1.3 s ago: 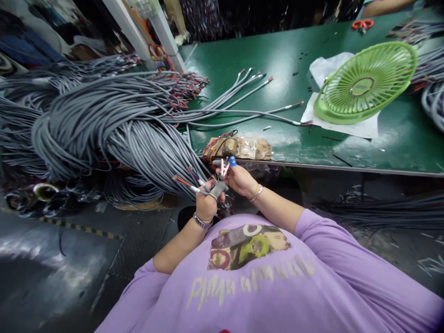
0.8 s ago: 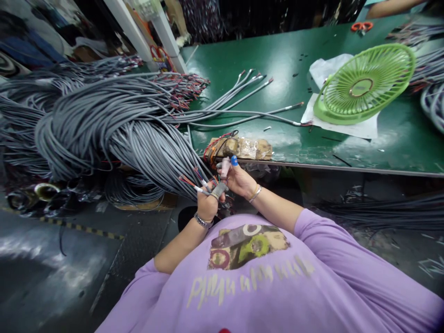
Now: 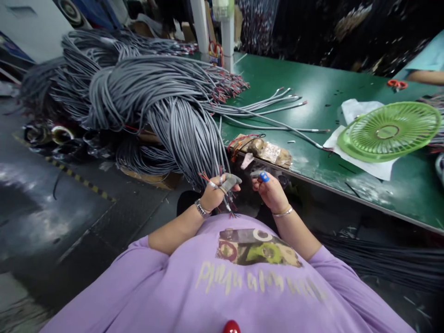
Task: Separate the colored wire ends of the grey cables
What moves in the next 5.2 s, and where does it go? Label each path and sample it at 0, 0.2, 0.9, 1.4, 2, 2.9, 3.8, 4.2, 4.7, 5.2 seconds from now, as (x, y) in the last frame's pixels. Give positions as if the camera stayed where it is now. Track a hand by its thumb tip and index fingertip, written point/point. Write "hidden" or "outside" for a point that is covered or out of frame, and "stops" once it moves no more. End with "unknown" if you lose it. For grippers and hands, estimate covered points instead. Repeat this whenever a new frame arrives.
bunch of grey cables with colored wire ends: (221, 180) (219, 186) (217, 186) (218, 183) (224, 176) (222, 181) (222, 177) (228, 174) stops
left hand: (236, 178)/(241, 181) (228, 182)/(234, 180) (235, 190)/(230, 169) (213, 172)/(219, 171) (235, 176)/(233, 180) (231, 180)/(231, 187) (234, 178)/(228, 187) (242, 177)/(236, 183) stops
right hand: (262, 173)/(255, 175) (256, 181)/(251, 183) (219, 196)/(216, 192) (228, 190)/(226, 192) (222, 194)/(226, 197) (233, 177)/(235, 178) (252, 165)/(243, 171) (252, 157)/(243, 166) (254, 151)/(241, 159) (255, 150)/(241, 159)

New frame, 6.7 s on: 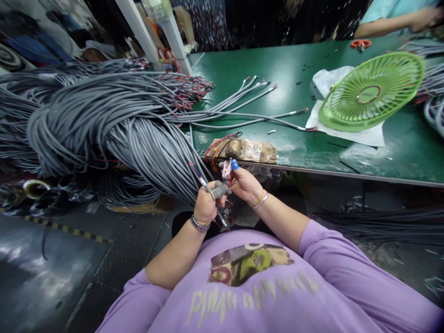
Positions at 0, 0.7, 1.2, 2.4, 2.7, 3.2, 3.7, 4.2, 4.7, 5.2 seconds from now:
bunch of grey cables with colored wire ends: (213, 188) (211, 190) (213, 190) (215, 189) (215, 188) (214, 189) (208, 190) (212, 189) (210, 195) (213, 202)
left hand: (228, 185)/(225, 194) (224, 186)/(224, 196) (228, 187)/(226, 198) (230, 188)/(226, 201) (228, 187)/(226, 201) (228, 188)/(225, 201) (221, 187)/(220, 195) (228, 185)/(226, 195) (223, 191)/(223, 203) (228, 201)/(223, 211)
right hand: (231, 155)/(226, 171) (229, 161)/(223, 169) (230, 158)/(226, 169) (229, 159)/(225, 168) (229, 158)/(227, 169) (233, 156)/(226, 165) (228, 164)/(224, 172) (229, 156)/(225, 167) (236, 156)/(225, 169) (220, 201)/(225, 195)

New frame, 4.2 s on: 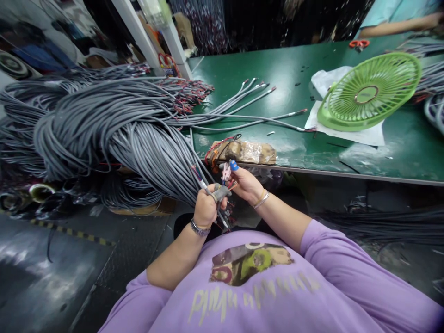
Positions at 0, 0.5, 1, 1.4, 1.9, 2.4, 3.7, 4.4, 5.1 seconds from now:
bunch of grey cables with colored wire ends: (213, 191) (211, 196) (214, 203) (210, 202) (213, 203) (208, 200) (208, 199) (209, 199) (208, 194)
left hand: (228, 187)/(226, 196) (223, 193)/(223, 204) (229, 203)/(224, 212) (224, 201)/(219, 215) (227, 202)/(222, 214) (223, 196)/(222, 210) (221, 195)/(220, 203) (220, 196)/(221, 205) (220, 190)/(222, 198)
right hand: (229, 158)/(225, 169) (236, 158)/(226, 171) (221, 202)/(225, 196) (235, 175)/(237, 178) (219, 196)/(224, 197) (226, 186)/(224, 189) (216, 192)/(221, 190) (217, 189)/(223, 191) (234, 163)/(225, 177)

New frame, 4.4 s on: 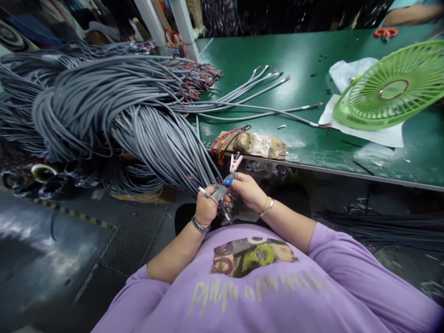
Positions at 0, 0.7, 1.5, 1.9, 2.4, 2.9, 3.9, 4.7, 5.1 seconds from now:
bunch of grey cables with colored wire ends: (214, 191) (213, 186) (215, 186) (217, 182) (217, 182) (216, 182) (217, 180) (223, 193) (219, 189)
left hand: (225, 188)/(225, 197) (226, 182)/(227, 190) (229, 182)/(229, 191) (232, 180)/(233, 186) (232, 180)/(232, 188) (232, 182)/(231, 188) (232, 180)/(231, 185) (239, 201)/(234, 205) (232, 187)/(232, 194)
right hand: (223, 181)/(229, 183) (241, 156)/(231, 169) (241, 150)/(229, 164) (242, 150)/(231, 166) (243, 147)/(230, 162) (238, 155)/(232, 165) (240, 148)/(230, 161) (230, 192)/(235, 192) (235, 183)/(237, 183)

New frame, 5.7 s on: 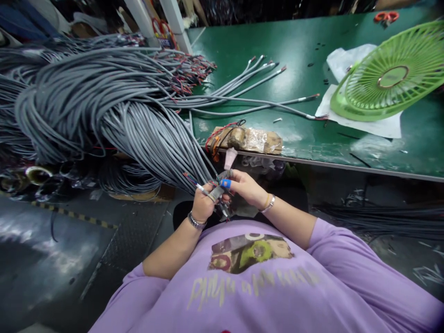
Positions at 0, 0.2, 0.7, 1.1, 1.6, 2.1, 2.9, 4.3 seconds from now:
bunch of grey cables with colored wire ends: (211, 190) (213, 191) (207, 188) (208, 186) (212, 180) stops
left hand: (224, 187)/(224, 194) (227, 189)/(226, 194) (221, 184)/(221, 192) (222, 183)/(226, 189) (229, 177)/(232, 185) stops
right hand: (220, 184)/(222, 182) (219, 182)/(224, 183) (226, 179)/(226, 180) (236, 157)/(229, 169) (235, 145)/(223, 160) (238, 144)/(224, 160) (236, 148)/(226, 160) (236, 144)/(224, 160)

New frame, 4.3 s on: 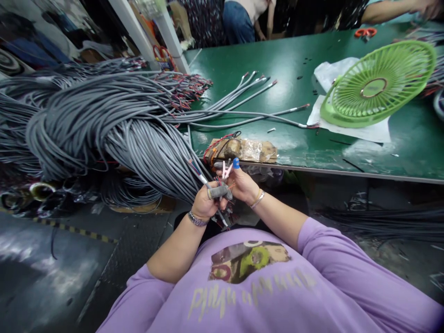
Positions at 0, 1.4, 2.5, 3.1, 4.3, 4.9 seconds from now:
left hand: (227, 187)/(229, 195) (224, 187)/(226, 193) (221, 188)/(224, 192) (223, 188)/(224, 196) (221, 189)/(221, 194) (222, 190)/(220, 196)

